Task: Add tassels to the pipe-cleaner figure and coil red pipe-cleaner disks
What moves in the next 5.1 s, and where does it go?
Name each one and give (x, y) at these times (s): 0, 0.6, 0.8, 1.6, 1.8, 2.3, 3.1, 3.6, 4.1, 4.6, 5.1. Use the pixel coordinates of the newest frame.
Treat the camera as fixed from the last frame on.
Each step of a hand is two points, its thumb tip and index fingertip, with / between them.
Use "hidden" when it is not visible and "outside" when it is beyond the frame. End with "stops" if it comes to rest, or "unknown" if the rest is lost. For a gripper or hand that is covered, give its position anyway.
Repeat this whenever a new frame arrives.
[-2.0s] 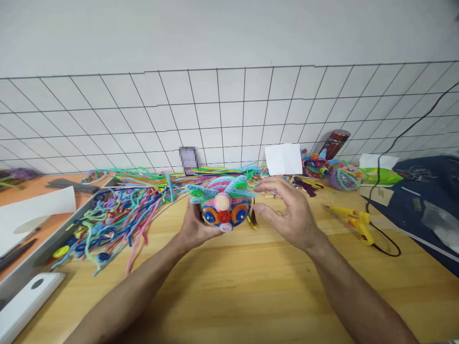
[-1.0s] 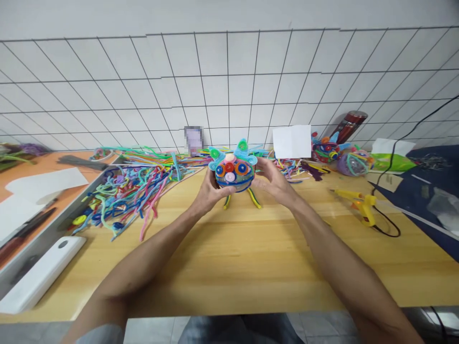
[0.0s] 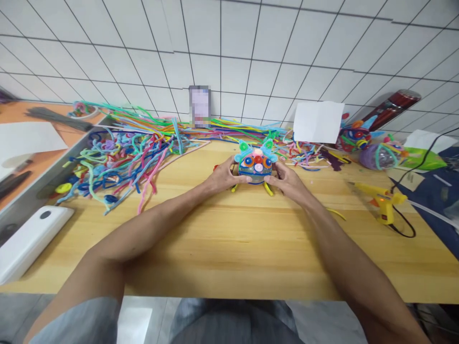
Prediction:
left hand: (251, 180)/(247, 161) (253, 185)/(246, 164) (253, 186)/(246, 166) (237, 161)/(236, 153) (230, 154)/(226, 146) (250, 176)/(248, 182) (271, 249)/(263, 241) (266, 250)/(246, 255) (268, 250)/(249, 255) (271, 257)/(255, 253) (271, 263)/(262, 254)

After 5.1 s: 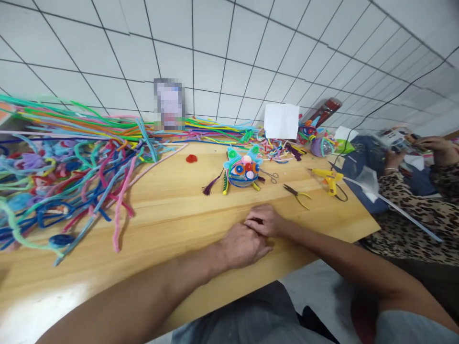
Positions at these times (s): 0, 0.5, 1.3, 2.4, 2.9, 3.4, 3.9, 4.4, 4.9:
left hand: (270, 250)/(259, 244) (267, 249)/(254, 245) (267, 240)/(248, 244) (242, 187)/(227, 161) (241, 185)/(229, 166) (232, 163)/(226, 166) (231, 163)/(226, 169) (236, 164)/(224, 169) (237, 165)/(225, 169)
right hand: (244, 221)/(247, 226) (244, 222)/(246, 227) (260, 200)/(259, 205) (248, 184)/(251, 161) (248, 183)/(250, 166) (261, 160)/(253, 162) (259, 161)/(257, 166) stops

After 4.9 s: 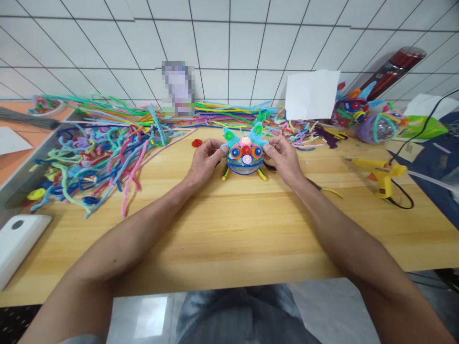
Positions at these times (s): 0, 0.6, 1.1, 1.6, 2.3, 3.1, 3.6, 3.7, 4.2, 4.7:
left hand: (231, 147)/(224, 152) (231, 147)/(223, 152) (233, 146)/(224, 150) (232, 146)/(224, 150) (231, 146)/(224, 147) (242, 171)/(234, 149) (241, 169)/(233, 153) (241, 169)/(233, 154) (229, 168)/(227, 152) (224, 157)/(218, 158)
right hand: (263, 144)/(266, 148) (261, 145)/(264, 149) (261, 147)/(263, 151) (261, 148)/(265, 153) (262, 147)/(264, 149) (252, 168)/(259, 151) (252, 171)/(257, 154) (252, 171)/(258, 154) (257, 171)/(259, 156) (271, 155)/(271, 151)

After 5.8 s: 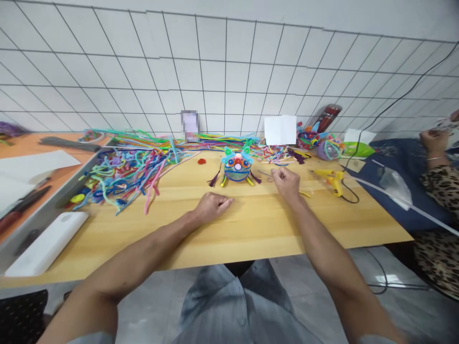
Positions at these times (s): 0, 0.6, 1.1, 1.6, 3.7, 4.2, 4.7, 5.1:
left hand: (232, 200)/(217, 208) (226, 194)/(210, 204) (222, 196)/(213, 205) (227, 197)/(215, 207) (234, 182)/(229, 162) (234, 180)/(230, 167) unknown
right hand: (273, 170)/(280, 181) (282, 166)/(284, 180) (269, 179)/(268, 184) (267, 174)/(269, 176) (242, 183)/(247, 164) (241, 183)/(245, 169) stops

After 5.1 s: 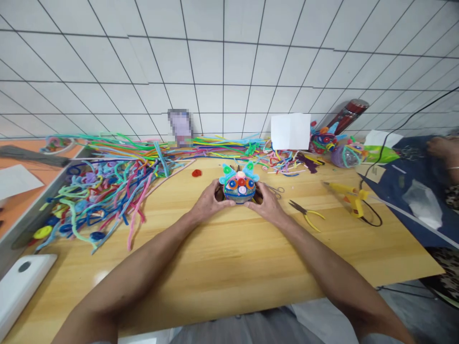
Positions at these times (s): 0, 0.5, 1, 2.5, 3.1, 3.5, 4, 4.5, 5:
left hand: (236, 203)/(229, 184) (228, 192)/(222, 174) (275, 241)/(246, 248) (280, 259)/(261, 262) (288, 262)/(269, 266) (288, 262)/(265, 263) (287, 262)/(265, 263) (287, 263)/(265, 265) (288, 265)/(267, 267)
right hand: (244, 202)/(248, 183) (251, 195)/(254, 176) (261, 186)/(270, 200) (260, 191)/(272, 205) (286, 163)/(285, 167) (283, 161)/(279, 160) (302, 165)/(296, 165) (297, 174)/(292, 175) (293, 169)/(291, 170)

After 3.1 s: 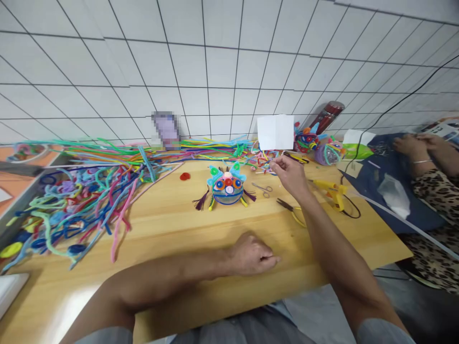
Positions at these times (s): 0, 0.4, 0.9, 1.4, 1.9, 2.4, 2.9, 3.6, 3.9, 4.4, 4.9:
creased white paper sheet: (275, 132) (275, 132) (275, 132) (275, 132) (275, 132) (275, 132) (275, 132) (275, 132) (275, 132) (262, 139) (305, 95)
right hand: (272, 163)/(271, 166) (270, 160)/(266, 160) (288, 164)/(283, 164) (284, 173)/(280, 173) (280, 168)/(279, 169) (272, 173)/(272, 172) (270, 173)/(269, 171) unknown

